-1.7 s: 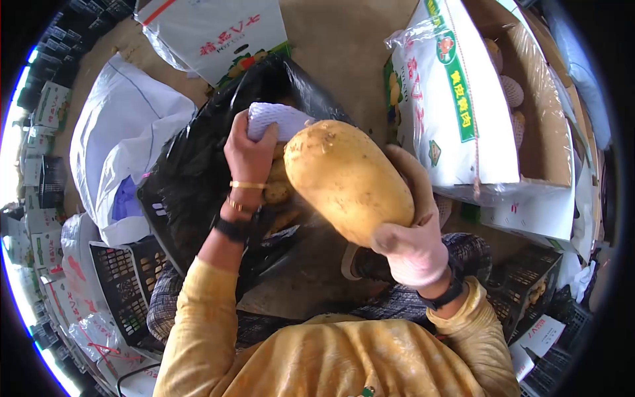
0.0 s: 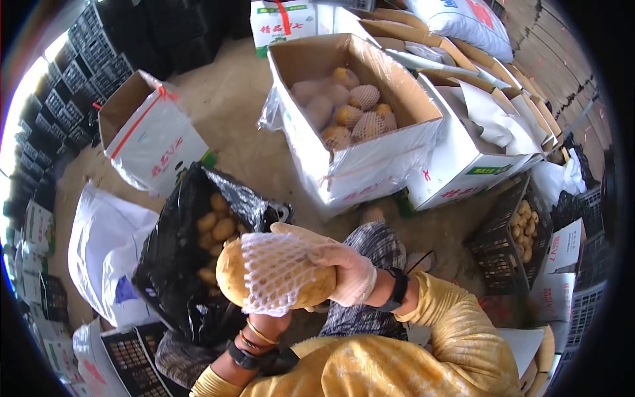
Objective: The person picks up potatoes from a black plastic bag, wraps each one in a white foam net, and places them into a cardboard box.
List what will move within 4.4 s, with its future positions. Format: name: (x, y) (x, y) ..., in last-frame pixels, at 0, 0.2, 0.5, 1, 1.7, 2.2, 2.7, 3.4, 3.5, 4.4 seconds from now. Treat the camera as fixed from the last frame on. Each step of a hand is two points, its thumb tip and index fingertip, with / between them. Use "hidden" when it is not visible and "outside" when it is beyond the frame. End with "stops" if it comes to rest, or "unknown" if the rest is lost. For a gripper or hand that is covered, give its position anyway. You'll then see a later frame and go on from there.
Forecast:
large yellow potato: (275, 272) (325, 129) (329, 41) hidden hidden hidden hidden hidden hidden hidden
white foam net sleeve: (277, 272) (324, 128) (325, 38) hidden hidden hidden hidden hidden hidden hidden
oval yellow potato: hidden hidden hidden (220, 228) (220, 228) (240, 207) (264, 184) (231, 213) (232, 217) (253, 249)
white foam net sleeve: (248, 244) (248, 244) (248, 244) (248, 244) (248, 244) (248, 244) (248, 244) (173, 227) (171, 241) (273, 228)
left hand: (292, 289)/(284, 264) (260, 240)/(265, 234) (195, 235)/(196, 230) (199, 263)/(197, 253) (170, 246)/(169, 237) (227, 227)/(224, 219) (229, 216)/(227, 213) (165, 239)/(174, 221) (166, 250)/(171, 234) (247, 220)/(268, 207)
right hand: (311, 252)/(278, 225) (355, 153)/(354, 101) (328, 63)/(324, 37) (289, 72)/(281, 62) (245, 178)/(237, 169) (228, 197)/(221, 194) (236, 173)/(228, 178) (212, 239)/(190, 210) (214, 254)/(192, 225) (309, 195)/(269, 179)

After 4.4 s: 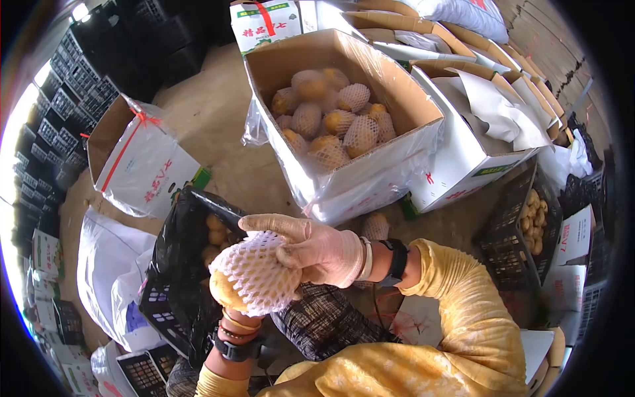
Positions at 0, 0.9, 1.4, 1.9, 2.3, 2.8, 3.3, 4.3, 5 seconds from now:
spotted yellow potato: hidden hidden (200, 222) (212, 221) (195, 248) (206, 274) hidden hidden hidden
white foam net sleeve: hidden (241, 257) (241, 257) (218, 243) (162, 252) (161, 305) (141, 310) (130, 324) (192, 339)
round yellow potato: hidden hidden hidden hidden hidden hidden (189, 295) (160, 277) (220, 282)
left hand: (232, 262)/(253, 245) (216, 256)/(215, 250) (188, 226)/(199, 223) (224, 250)/(221, 246) (167, 263)/(176, 249) (170, 310)/(160, 300) (143, 316)/(141, 307) (138, 332)/(134, 321) (169, 320)/(179, 307)
right hand: (282, 255)/(242, 228) (243, 198)/(231, 192) (199, 231)/(197, 207) (216, 223)/(214, 206) (216, 265)/(189, 238) (222, 295)/(202, 254) (90, 218)/(75, 198) (140, 268)/(142, 277) (224, 317)/(199, 259)

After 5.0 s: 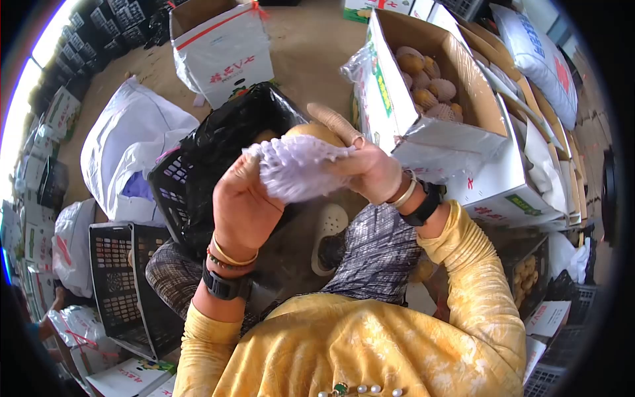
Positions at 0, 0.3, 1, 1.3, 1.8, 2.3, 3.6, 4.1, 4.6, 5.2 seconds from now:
white foam net sleeve: (298, 167) (356, 176) (410, 177) (489, 46) hidden hidden hidden hidden hidden hidden
round yellow potato: (313, 149) (345, 181) (375, 198) (470, 43) hidden hidden hidden hidden hidden hidden
oblong yellow potato: hidden hidden hidden hidden (258, 148) (255, 143) (309, 112) (331, 132) (443, 92) hidden
white foam net sleeve: hidden hidden hidden hidden (286, 176) (286, 176) (283, 96) (317, 148) (266, 136) (173, 173)
left hand: (248, 153)/(274, 142) (324, 131)/(332, 137) (379, 140)/(385, 144) (314, 132)/(316, 133) (257, 155)/(257, 148) (260, 152)/(252, 138) (262, 111)/(262, 90) (304, 170)/(312, 152) (256, 131)/(255, 118) (159, 171)/(159, 162)
right hand: (328, 169)/(312, 115) (364, 214)/(365, 114) (430, 223)/(387, 124) (474, 59)/(480, 35) (412, 59)/(396, 49) (324, 135)/(321, 119) (314, 143)/(310, 92) (316, 185)/(334, 112) (439, 124)/(453, 84) (232, 102)/(231, 104)

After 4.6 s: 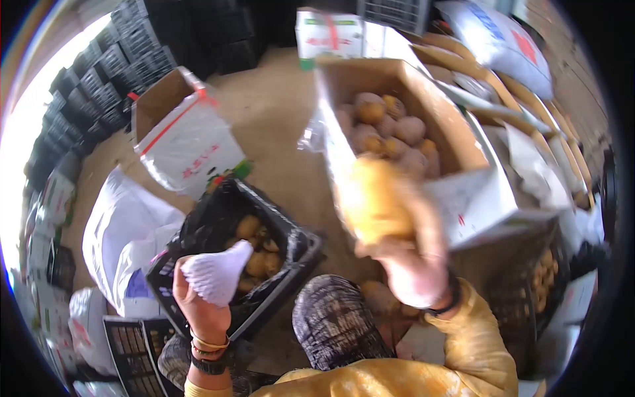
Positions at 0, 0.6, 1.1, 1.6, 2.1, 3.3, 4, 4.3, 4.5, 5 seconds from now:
white foam net sleeve: (217, 272) (161, 290) (152, 311) (152, 300) (142, 282) (316, 325) hidden hidden hidden hidden
smooth yellow potato: hidden hidden hidden hidden (189, 258) (310, 327) hidden hidden hidden hidden
left hand: (206, 271)/(202, 260) (149, 290)/(147, 281) (134, 305)/(135, 308) (138, 295)/(139, 297) (142, 290)/(129, 277) (299, 280)/(313, 284) (233, 224)/(233, 220) (225, 228)/(226, 225) (227, 240)/(228, 239) (254, 260)/(252, 254)
right hand: (373, 246)/(389, 182) (198, 210)/(199, 211) (247, 234)/(251, 213) (245, 237)/(241, 220) (190, 249)/(185, 248) (358, 346)/(308, 269) (383, 113)/(383, 106) (371, 97)/(374, 81) (364, 116)/(364, 109) (356, 93)/(355, 79)

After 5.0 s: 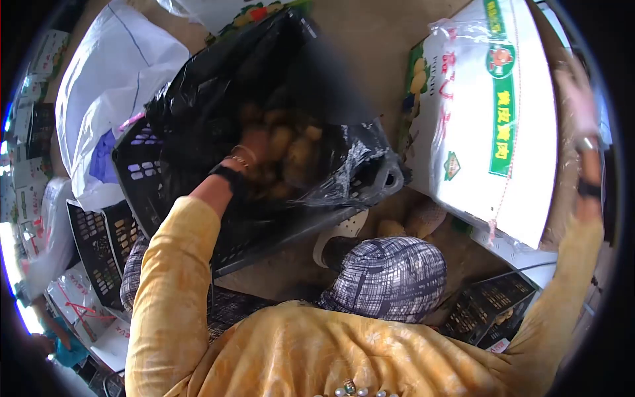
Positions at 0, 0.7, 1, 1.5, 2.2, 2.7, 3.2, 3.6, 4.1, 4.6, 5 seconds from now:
large round yellow potato: (280, 142) (402, 89) (406, 132) (374, 130) (398, 181) (384, 251) (482, 229) (587, 186) (578, 193) (537, 205) hidden
white foam net sleeve: hidden hidden (298, 153) (311, 211) outside (498, 353) hidden hidden (597, 209) (543, 204) hidden
left hand: (274, 140)/(273, 129) (257, 119)/(305, 100) (310, 174)/(311, 163) (294, 253)/(299, 196) outside (484, 298)/(487, 288) unknown
right hand: (561, 71)/(562, 53) (360, 225)/(380, 102) (453, 183)/(379, 132) (435, 322)/(448, 163) (417, 388)/(508, 336) (505, 388)/(547, 309) unknown

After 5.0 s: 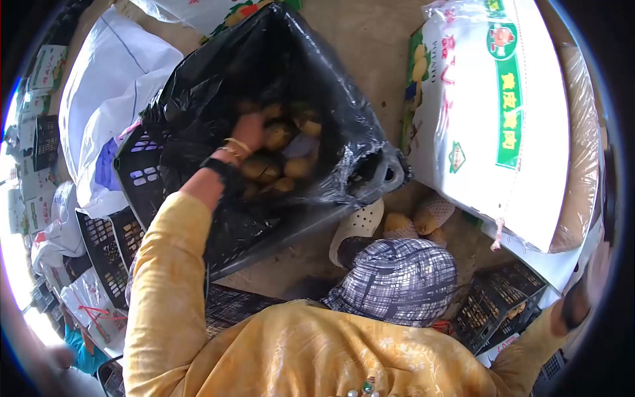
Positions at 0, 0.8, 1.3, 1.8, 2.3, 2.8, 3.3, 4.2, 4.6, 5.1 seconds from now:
large long yellow potato: hidden (296, 124) (544, 316) (441, 180) (475, 329) (469, 359) outside (401, 329) (390, 345) hidden
white foam net sleeve: (299, 147) (299, 147) (299, 147) (299, 157) (300, 182) (308, 333) (257, 394) (378, 388) (401, 372) hidden
left hand: (270, 130)/(267, 123) (285, 108)/(288, 96) (284, 100)/(297, 95) (292, 146)/(292, 142) (292, 149)/(293, 143) (352, 305)/(358, 264) (210, 350)/(255, 343) (285, 373)/(309, 375) (364, 308)/(390, 299) (323, 280)/(330, 271)

